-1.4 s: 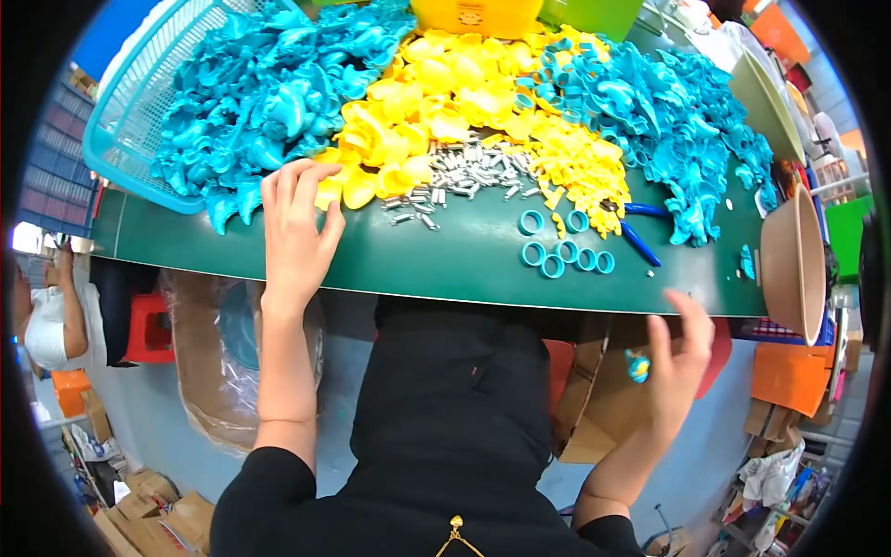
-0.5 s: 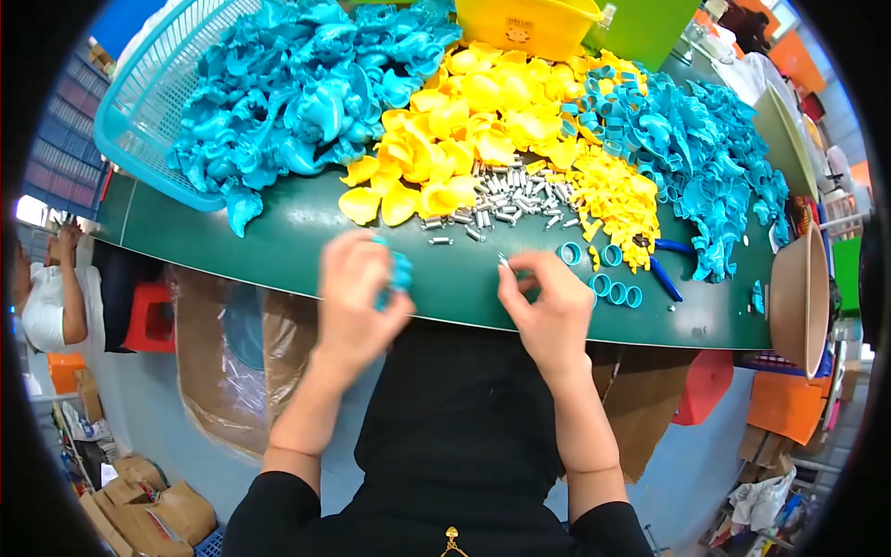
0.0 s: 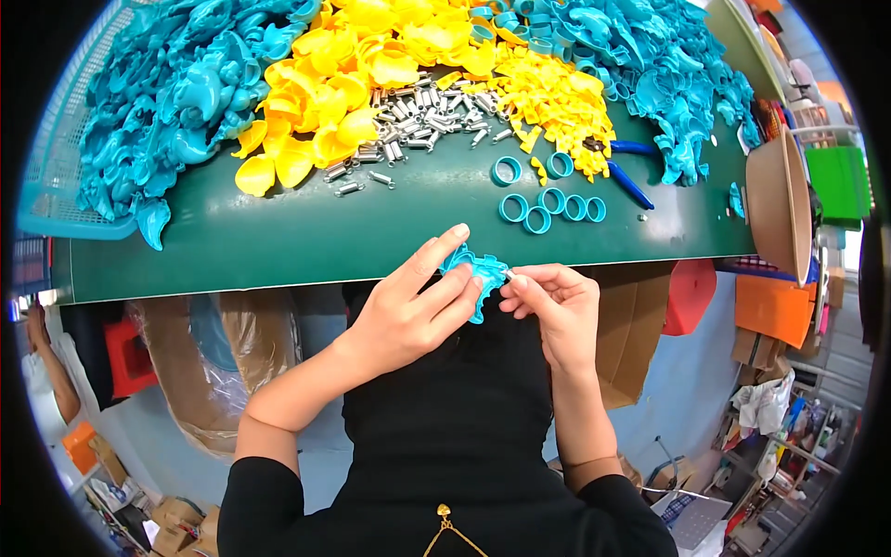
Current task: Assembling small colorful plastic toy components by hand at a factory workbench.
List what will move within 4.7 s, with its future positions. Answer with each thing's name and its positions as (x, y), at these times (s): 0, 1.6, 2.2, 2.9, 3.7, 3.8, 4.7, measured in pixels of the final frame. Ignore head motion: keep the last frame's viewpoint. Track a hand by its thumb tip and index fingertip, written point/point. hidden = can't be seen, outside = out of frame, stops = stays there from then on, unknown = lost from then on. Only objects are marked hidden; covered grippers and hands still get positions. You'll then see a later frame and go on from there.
teal toy shell half: (477, 276) (496, 258) (484, 249) (443, 260) (431, 240) (429, 239) (519, 323)
small metal spring: (510, 274) (494, 223) (493, 221) (476, 240) hidden hidden (509, 276)
small yellow ridged insert: hidden (528, 248) (500, 244) (467, 271) (464, 275) (462, 274) (531, 302)
yellow curved belly piece: hidden hidden hidden (394, 77) (439, 224) (436, 223) (485, 316)
left hand: (456, 293)/(474, 282) (482, 291)/(496, 271) (477, 288)/(491, 271) (443, 281)/(433, 279) (437, 277)/(449, 262) (435, 276)/(448, 262) (476, 293)/(515, 281)
right hand: (515, 282)/(511, 272) (529, 263)/(539, 251) (518, 274)/(507, 253) (409, 71)/(427, 61) (459, 227)/(457, 213) (457, 223)/(454, 212) (666, 140)/(677, 145)

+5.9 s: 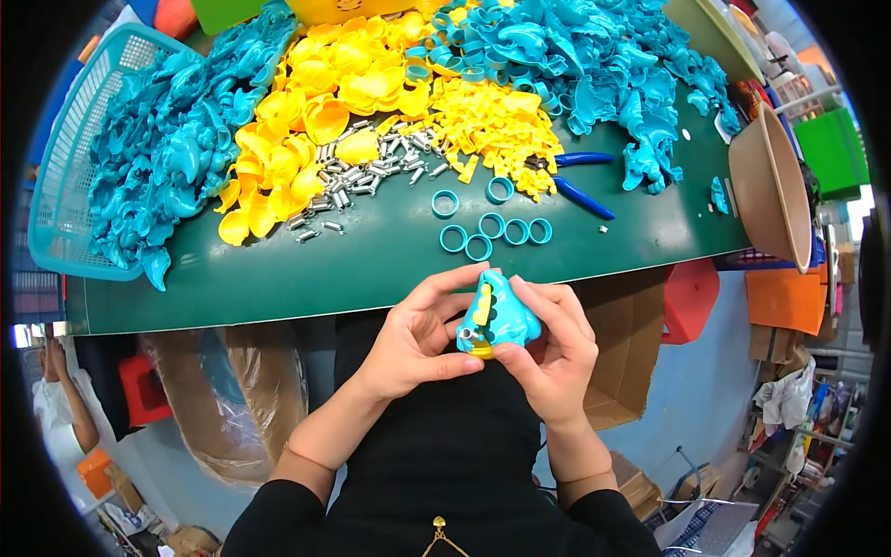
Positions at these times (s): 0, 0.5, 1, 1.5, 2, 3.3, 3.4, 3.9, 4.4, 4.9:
teal toy shell half: (472, 317) (447, 322) (431, 306) (421, 291) (434, 305) hidden hidden hidden hidden hidden
small metal spring: (466, 334) (455, 349) (401, 312) (462, 296) (466, 307) hidden hidden hidden hidden hidden
small yellow ridged insert: (483, 304) (453, 316) (439, 307) (427, 298) (429, 313) hidden hidden hidden hidden hidden
yellow curved belly piece: (479, 351) (466, 337) (452, 323) hidden hidden hidden hidden hidden hidden hidden
teal toy shell half: (512, 315) (478, 327) (474, 333) (427, 306) (451, 326) hidden hidden hidden hidden hidden
teal toy shell half: hidden hidden hidden hidden hidden (203, 187) (203, 188) (341, 266) (422, 314) (417, 315)
small metal spring: hidden hidden hidden hidden hidden hidden hidden (403, 256) (441, 306) (440, 298)
left hand: (481, 370)/(480, 263) (456, 362)/(452, 273) (402, 333)/(424, 285) (438, 319)/(431, 275) (447, 335)/(436, 292) (208, 195)/(200, 183) (199, 183)/(198, 181) (356, 285)/(335, 282) (399, 331)/(413, 320) (393, 331)/(409, 319)
right hand: (488, 348)/(513, 283) (454, 376)/(469, 303) (447, 363)/(469, 301) (437, 318)/(436, 280) (440, 348)/(450, 286) (548, 284)/(552, 255) (444, 260)/(442, 246) (406, 262)/(409, 251) (451, 314)/(449, 299) (448, 309)/(442, 301)

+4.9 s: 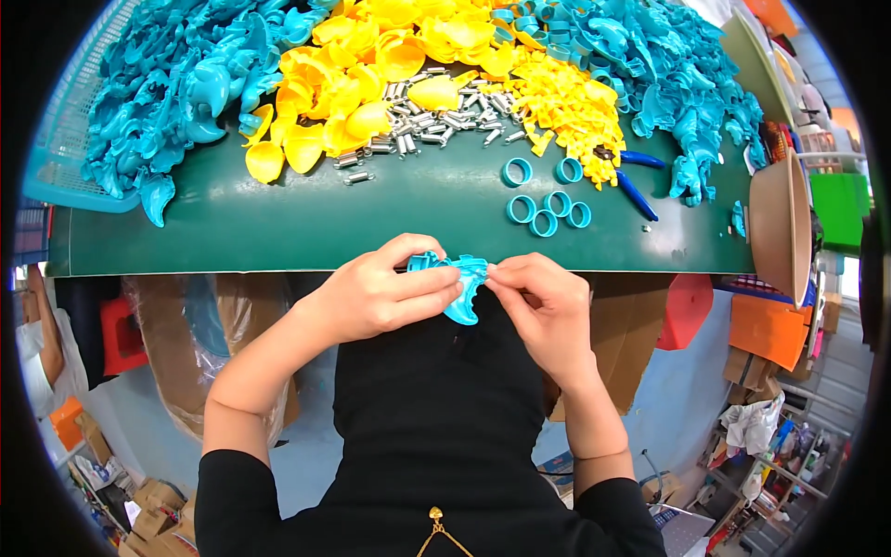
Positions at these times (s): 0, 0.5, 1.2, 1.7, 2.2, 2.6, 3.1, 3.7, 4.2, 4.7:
teal toy shell half: (461, 284) (480, 271) (478, 250) (475, 242) (458, 240) (447, 237) (452, 239) (441, 229) (442, 224) (492, 314)
small metal spring: (489, 270) (486, 239) (484, 217) (489, 214) (490, 227) (480, 257) (488, 254) hidden hidden hidden
small yellow ridged insert: hidden hidden (586, 211) (492, 237) (474, 253) (452, 267) (459, 269) (458, 272) (460, 266) (524, 322)
yellow curved belly piece: (433, 93) (433, 93) (433, 93) (433, 93) (433, 93) (420, 93) (461, 75) (458, 215) (457, 213) (488, 274)
left hand: (430, 298)/(453, 288) (461, 303)/(475, 281) (467, 285)/(471, 266) (468, 284)/(474, 263) (434, 280)/(441, 261) (449, 273)/(441, 253) (448, 266)/(446, 250) (449, 266)/(451, 246) (443, 266)/(452, 246) (373, 245)/(470, 251)
right hand: (495, 282)/(492, 273) (601, 197)/(608, 197) (590, 222)/(596, 208) (499, 253)/(503, 240) (494, 129)/(490, 114) (436, 94)/(443, 81) (463, 87)/(457, 65) (472, 225)/(476, 209) (475, 225)/(477, 212) (527, 285)/(516, 259)

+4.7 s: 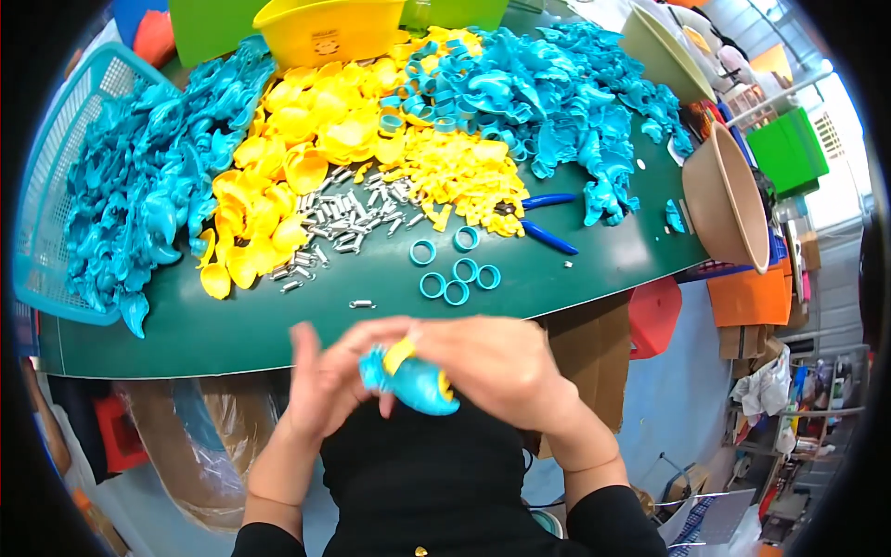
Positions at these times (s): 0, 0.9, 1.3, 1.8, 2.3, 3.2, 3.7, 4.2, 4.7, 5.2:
teal toy shell half: (415, 384) (436, 360) (445, 348) (438, 354) (428, 347) (417, 338) (503, 249) (510, 265) hidden hidden
small metal spring: hidden (398, 349) (432, 367) (444, 374) (399, 351) (453, 331) (537, 252) (536, 266) hidden hidden
small yellow ridged insert: (445, 386) (424, 339) (445, 340) (443, 344) (434, 344) (418, 342) (511, 247) (512, 262) hidden hidden
yellow curved belly piece: (398, 354) (424, 383) (457, 379) (452, 373) (447, 365) hidden hidden hidden hidden hidden
teal toy shell half: hidden (542, 274) (490, 344) (464, 356) (473, 365) (429, 350) (499, 268) (507, 280) hidden hidden
yellow curved belly piece: hidden hidden hidden hidden hidden hidden hidden (198, 256) (189, 235) (313, 285)
left hand: (302, 347)/(395, 331) (405, 387)/(435, 307) (452, 396)/(440, 302) (443, 389)/(434, 305) (405, 368)/(416, 327) (435, 356)/(424, 330) (423, 349)/(418, 319) (297, 319)/(293, 307) (174, 229)/(183, 232) (319, 312)/(317, 298)
right hand: (441, 354)/(419, 336) (531, 295)/(550, 245) (485, 370)/(493, 309) (449, 395)/(455, 327) (447, 398)/(469, 345) (439, 352)/(433, 316) (494, 285)/(511, 234) (510, 297)/(526, 256) (534, 316)/(534, 308) (389, 298)/(380, 287)

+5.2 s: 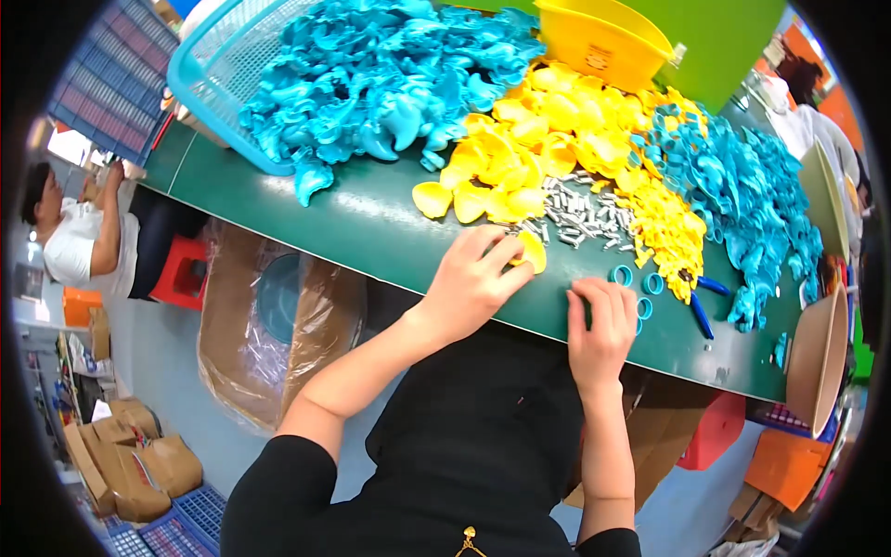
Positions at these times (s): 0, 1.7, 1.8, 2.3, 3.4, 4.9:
teal toy shell half: hidden (559, 332) (554, 337) (552, 337) (574, 322) (572, 318)
small metal spring: hidden (597, 337) (581, 337) (578, 333) (593, 303) (591, 301)
small yellow ridged insert: hidden hidden hidden hidden (659, 309) (585, 321)
teal plastic ring: (653, 283) (653, 283) (653, 283) (653, 283) (656, 321) (664, 313)
left hand: (513, 276)/(522, 264) (539, 349)/(545, 341) (529, 348)/(529, 348) (527, 345)/(524, 347) (556, 348)/(570, 335) (550, 344)/(564, 336)
right hand: (572, 296)/(576, 284) (602, 345)/(602, 331) (587, 342)/(586, 330) (579, 335)/(577, 331) (669, 325)/(672, 317) (592, 344)/(594, 325)

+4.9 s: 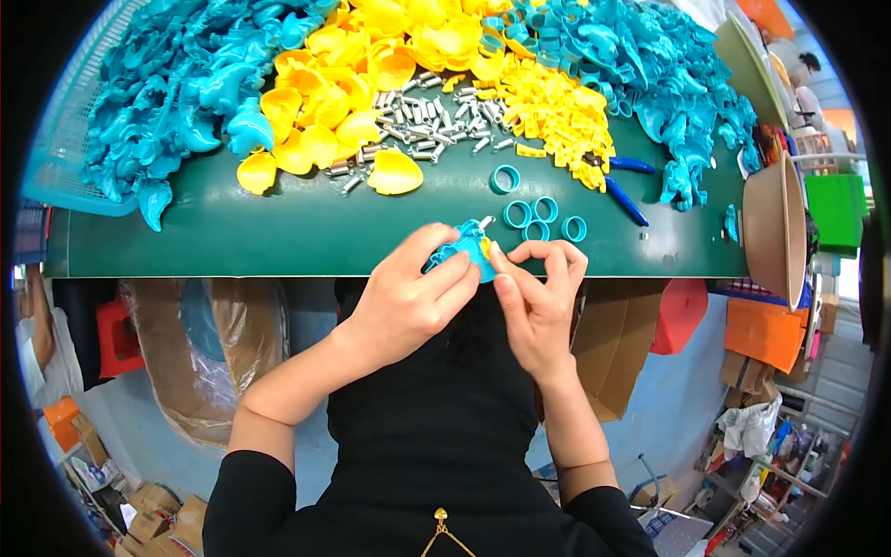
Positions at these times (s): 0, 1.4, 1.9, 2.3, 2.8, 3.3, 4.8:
yellow curved belly piece: (394, 173) (437, 230) (444, 229) (448, 303) (478, 307) (476, 316) (509, 343)
teal toy shell half: (468, 248) (433, 247) (438, 244) (468, 338) (513, 311) (500, 299) (501, 311)
small metal spring: (484, 223) hidden hidden hidden (495, 266) (461, 271) (504, 326)
small yellow ridged insert: (486, 248) (453, 279) (453, 274) (494, 344) (523, 283) (490, 273) (515, 295)
teal toy shell half: hidden hidden hidden (710, 202) (676, 189) (681, 191) (558, 314)
left hand: (451, 285)/(463, 272) (424, 281)/(431, 274) (424, 276)/(429, 273) (389, 270)/(460, 282) (467, 273)/(521, 262) (459, 298)/(508, 251) (508, 351)/(514, 251)
right hand: (502, 272)/(499, 250) (462, 232)/(462, 226) (462, 248)/(462, 227) (497, 317)/(488, 293) (672, 185)/(671, 170) (674, 203)/(685, 170) (504, 345)/(533, 278)

